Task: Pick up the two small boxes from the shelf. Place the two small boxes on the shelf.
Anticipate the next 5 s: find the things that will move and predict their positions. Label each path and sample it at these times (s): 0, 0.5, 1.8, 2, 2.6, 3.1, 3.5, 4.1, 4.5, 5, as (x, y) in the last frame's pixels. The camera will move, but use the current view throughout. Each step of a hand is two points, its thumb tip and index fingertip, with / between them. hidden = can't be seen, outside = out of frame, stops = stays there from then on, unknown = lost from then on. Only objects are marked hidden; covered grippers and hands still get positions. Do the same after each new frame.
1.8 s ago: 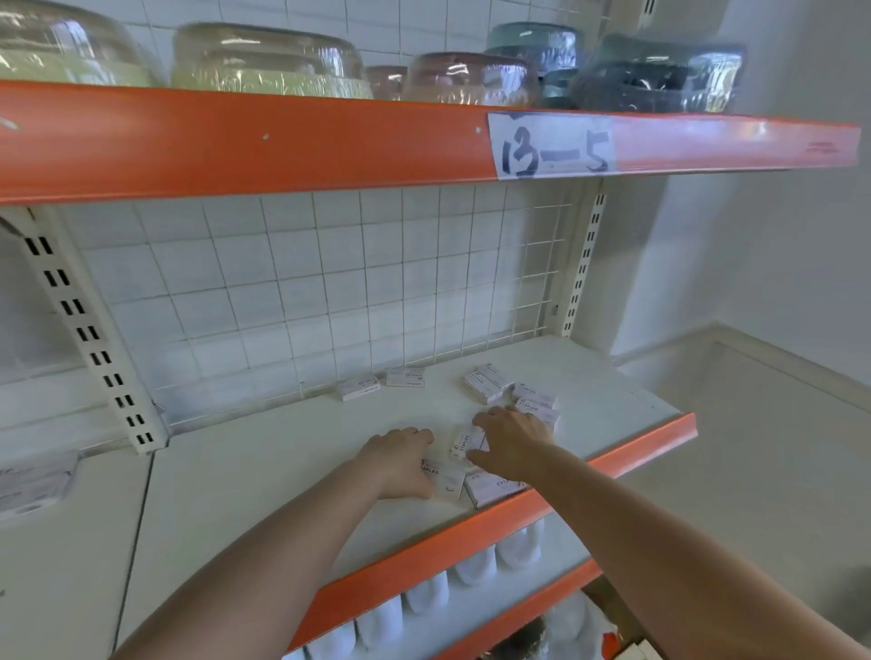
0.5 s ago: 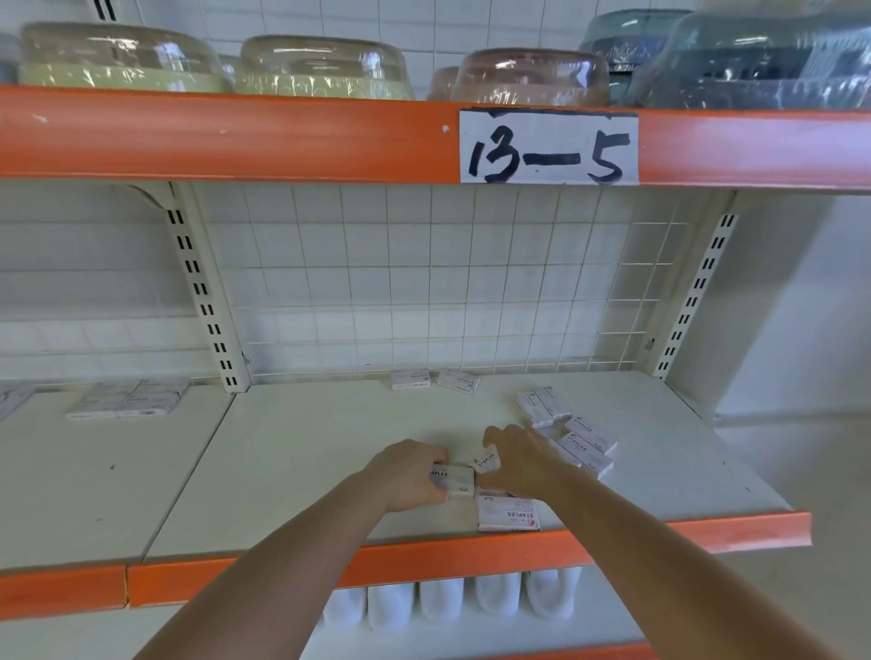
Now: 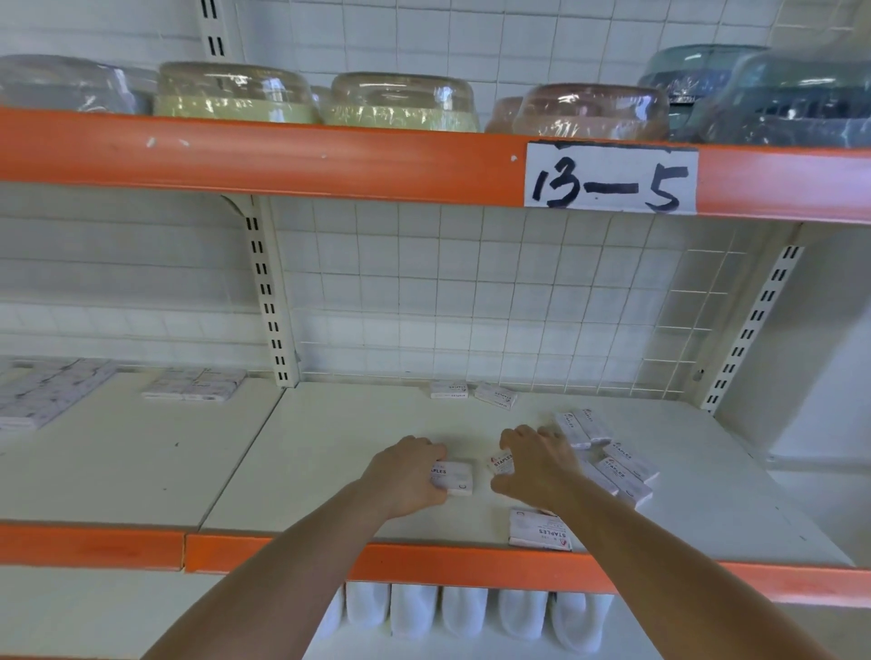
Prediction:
small white staple box: (453, 476) (381, 466) (166, 450) (166, 443) (153, 425) (125, 416) (137, 412) (153, 410) (150, 406) (154, 401)
small white staple box: (502, 463) (431, 459) (225, 443) (214, 439) (210, 420) (189, 415) (183, 412) (186, 412) (188, 410) (194, 405)
left hand: (441, 484)/(439, 465) (367, 477)/(365, 457) (144, 452)/(168, 434) (146, 448)/(169, 428) (135, 430)/(153, 410) (105, 416)/(130, 400) (115, 412)/(142, 398) (134, 408)/(154, 394) (135, 405)/(142, 383) (134, 397)/(142, 380)
right hand: (493, 473)/(500, 438) (415, 471)/(432, 436) (193, 448)/(228, 425) (185, 444)/(220, 423) (181, 424)/(216, 403) (161, 418)/(193, 399) (154, 412)/(187, 396) (155, 410)/(187, 402) (173, 408)/(196, 395) (185, 402)/(200, 390)

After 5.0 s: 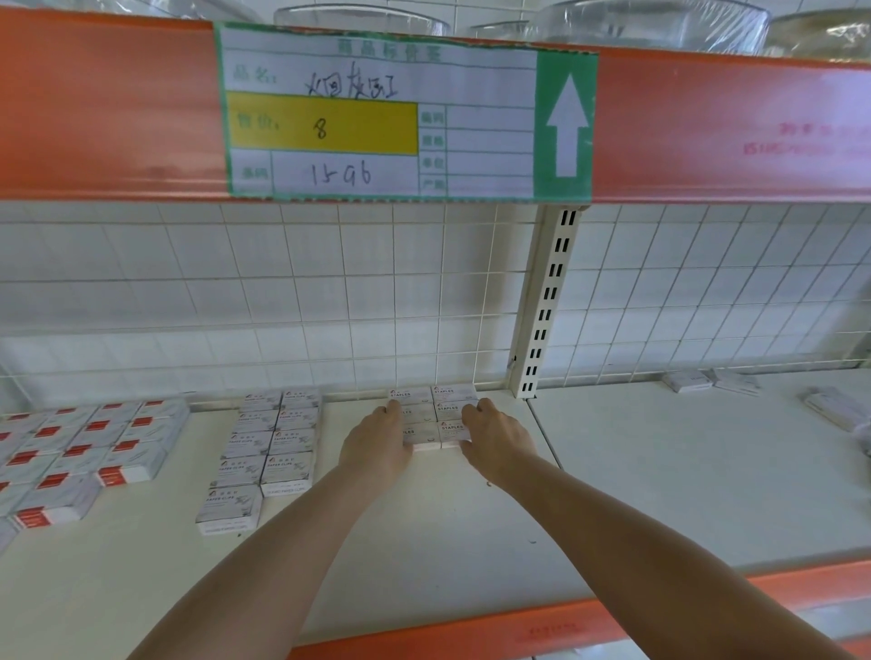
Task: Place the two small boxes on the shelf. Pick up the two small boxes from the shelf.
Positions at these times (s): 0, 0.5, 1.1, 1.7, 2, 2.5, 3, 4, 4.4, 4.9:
left hand: (404, 434)/(394, 412) (409, 434)/(396, 408) (467, 435)/(459, 415) (601, 465)/(589, 444) (696, 482)/(675, 458) (802, 489)/(776, 465) (857, 467)/(826, 445) outside/(867, 440) outside outside/(868, 456)
right hand: (468, 432)/(468, 415) (484, 435)/(476, 414) (541, 452)/(539, 432) (657, 481)/(654, 455) (737, 492)/(730, 467) (854, 496)/(837, 472) outside outside outside outside

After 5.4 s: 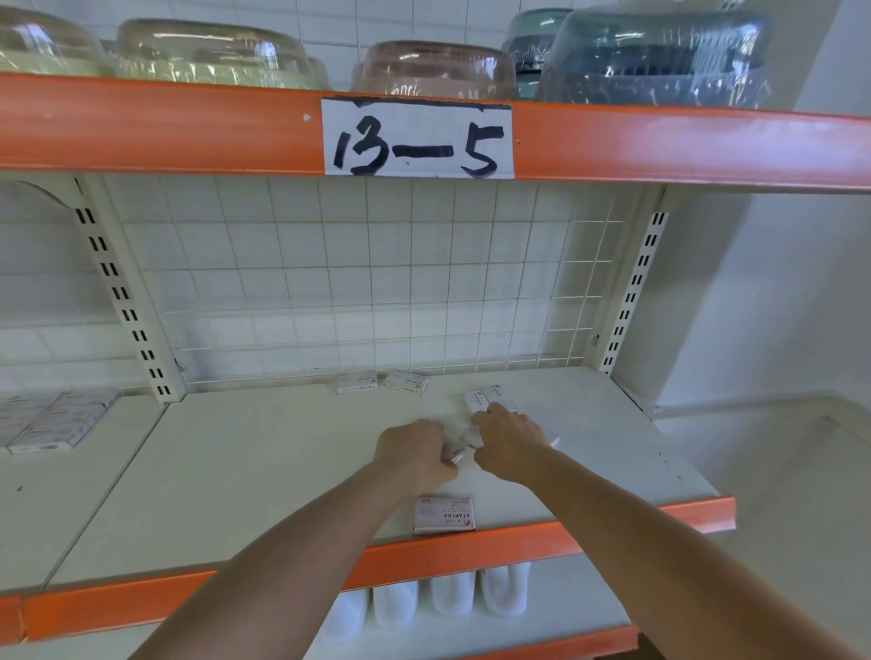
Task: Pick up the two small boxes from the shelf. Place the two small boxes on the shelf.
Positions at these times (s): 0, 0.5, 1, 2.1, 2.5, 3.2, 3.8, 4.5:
small white staple box: (453, 452) (404, 449) (313, 454) (93, 474) (74, 463) outside outside outside
small white staple box: (472, 437) (431, 439) (350, 446) (127, 460) (107, 445) (3, 453) outside outside
left hand: (447, 455)/(440, 449) (401, 456)/(390, 442) (304, 461)/(297, 447) (67, 481)/(80, 464) (50, 471)/(51, 462) outside outside outside
right hand: (484, 445)/(482, 427) (443, 444)/(418, 420) (359, 449)/(337, 424) (141, 463)/(126, 445) (120, 446)/(104, 432) (20, 457)/(16, 430) outside outside

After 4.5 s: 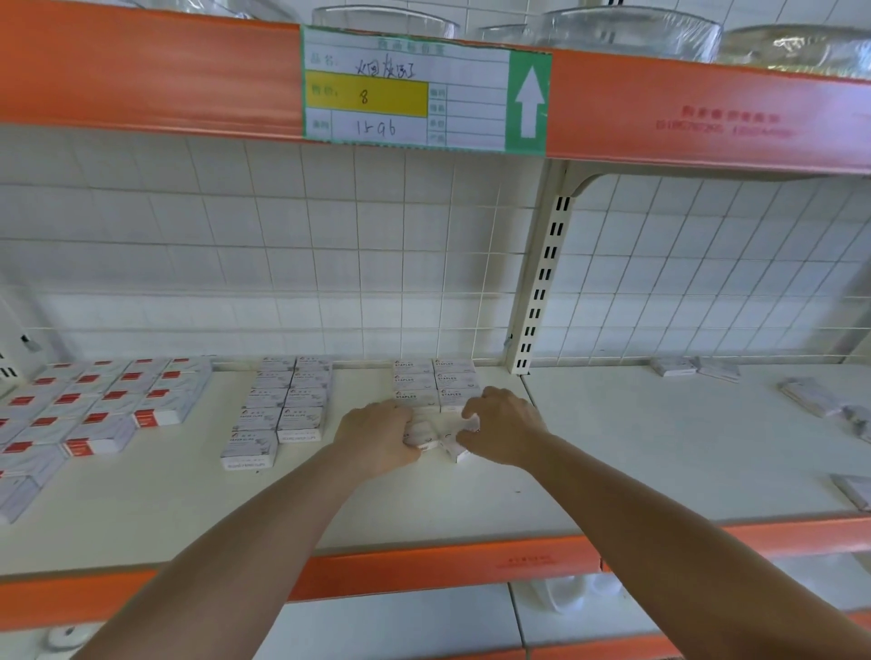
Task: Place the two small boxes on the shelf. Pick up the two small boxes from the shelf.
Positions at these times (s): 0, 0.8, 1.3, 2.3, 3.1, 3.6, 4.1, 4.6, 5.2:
small white staple box: (421, 435) (424, 433) (425, 430) (424, 418) (409, 422) stops
small white staple box: (460, 435) (464, 433) (460, 428) (456, 417) (460, 420) stops
left hand: (416, 441)/(407, 427) (411, 435)/(412, 425) (421, 431)/(406, 407) (413, 414)/(404, 400) (507, 419)/(497, 406) (620, 431)/(605, 415) (740, 445)/(716, 425) (793, 436)/(771, 415) (828, 426)/(811, 405)
right hand: (461, 430)/(459, 409) (481, 434)/(453, 411) (467, 430)/(465, 411) (472, 415)/(470, 405) (550, 439)/(542, 411) (649, 449)/(641, 417) (769, 449)/(748, 418) (812, 440)/(792, 412) (862, 439)/(846, 415)

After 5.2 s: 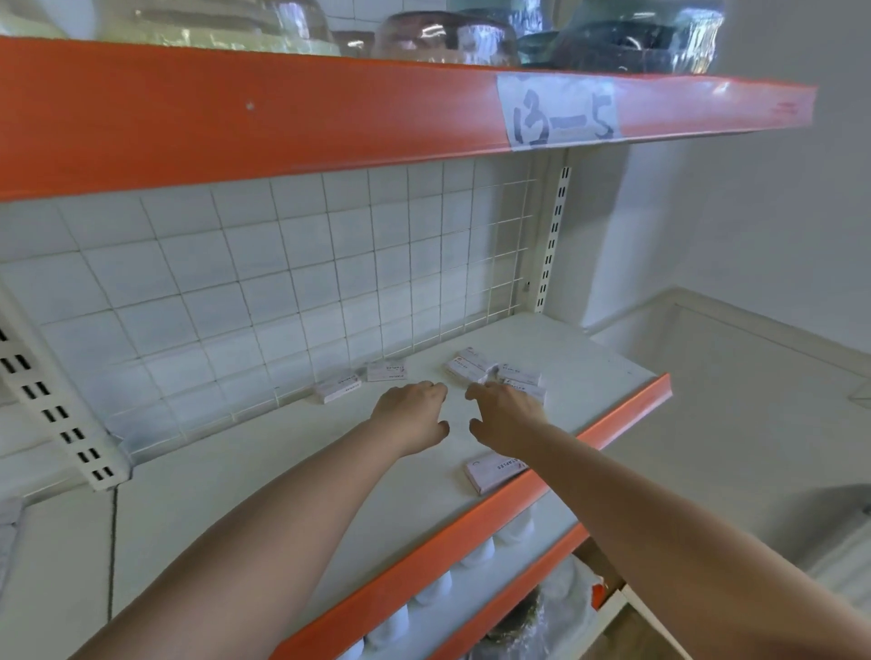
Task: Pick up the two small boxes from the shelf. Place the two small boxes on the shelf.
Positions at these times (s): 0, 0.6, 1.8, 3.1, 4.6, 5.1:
small white staple box: (467, 369) (470, 372) (469, 384) (380, 426) outside outside
small white staple box: (528, 392) (516, 391) (508, 392) (424, 405) (52, 657) outside
left hand: (445, 415)/(437, 393) (474, 390)/(470, 374) (476, 379)/(470, 364) (379, 431)/(377, 410) outside outside
right hand: (476, 415)/(469, 391) (527, 391)/(521, 374) (526, 389)/(517, 375) (446, 401)/(424, 386) outside/(44, 629) outside

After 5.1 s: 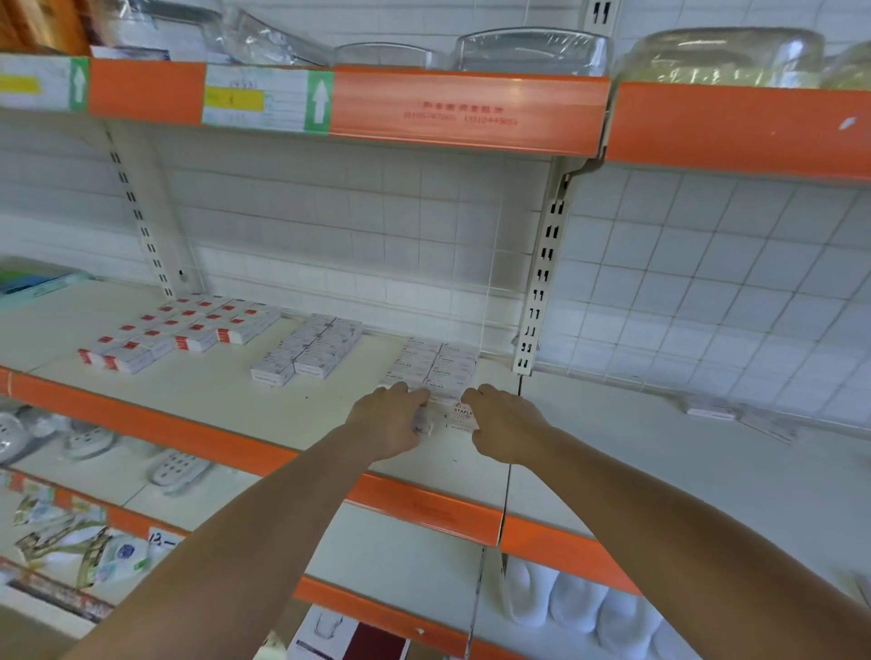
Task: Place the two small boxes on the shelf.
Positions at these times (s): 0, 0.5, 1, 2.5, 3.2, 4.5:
small white staple box: (425, 419) (408, 410) (378, 405) (385, 404) (397, 397) hidden
small white staple box: (463, 415) (442, 407) (411, 409) (422, 409) (426, 404) (433, 405)
left hand: (411, 427)/(423, 401) (397, 416)/(411, 389) (367, 410)/(387, 388) (365, 406)/(387, 392) (383, 393)/(388, 386) (426, 388)/(429, 379)
right hand: (480, 425)/(466, 399) (460, 414)/(446, 392) (430, 414)/(416, 388) (437, 409)/(431, 397) (440, 404)/(429, 391) (461, 411)/(468, 384)

